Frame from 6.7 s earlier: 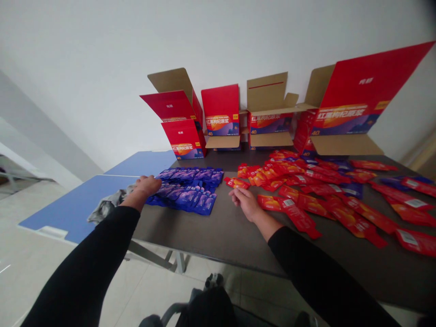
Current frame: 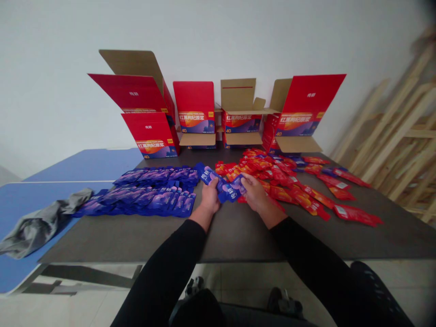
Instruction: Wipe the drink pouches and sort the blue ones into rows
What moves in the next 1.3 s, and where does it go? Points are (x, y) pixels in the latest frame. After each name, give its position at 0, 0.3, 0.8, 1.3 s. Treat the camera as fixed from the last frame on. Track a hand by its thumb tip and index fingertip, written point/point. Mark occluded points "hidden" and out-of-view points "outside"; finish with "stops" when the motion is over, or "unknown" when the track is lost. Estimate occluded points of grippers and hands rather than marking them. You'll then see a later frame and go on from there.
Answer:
blue drink pouch: (208, 176) (209, 177) (217, 176) (222, 174)
bunch of blue drink pouches: (227, 189) (217, 185) (223, 183) (226, 180)
blue drink pouch: (235, 188) (239, 198) (230, 216) (230, 216)
left hand: (219, 178)/(216, 176) (214, 177)/(214, 176) (214, 174)/(227, 178) (219, 176)/(226, 178)
right hand: (241, 178)/(240, 175) (242, 181)/(244, 175) (223, 189)/(224, 175) (226, 188)/(233, 174)

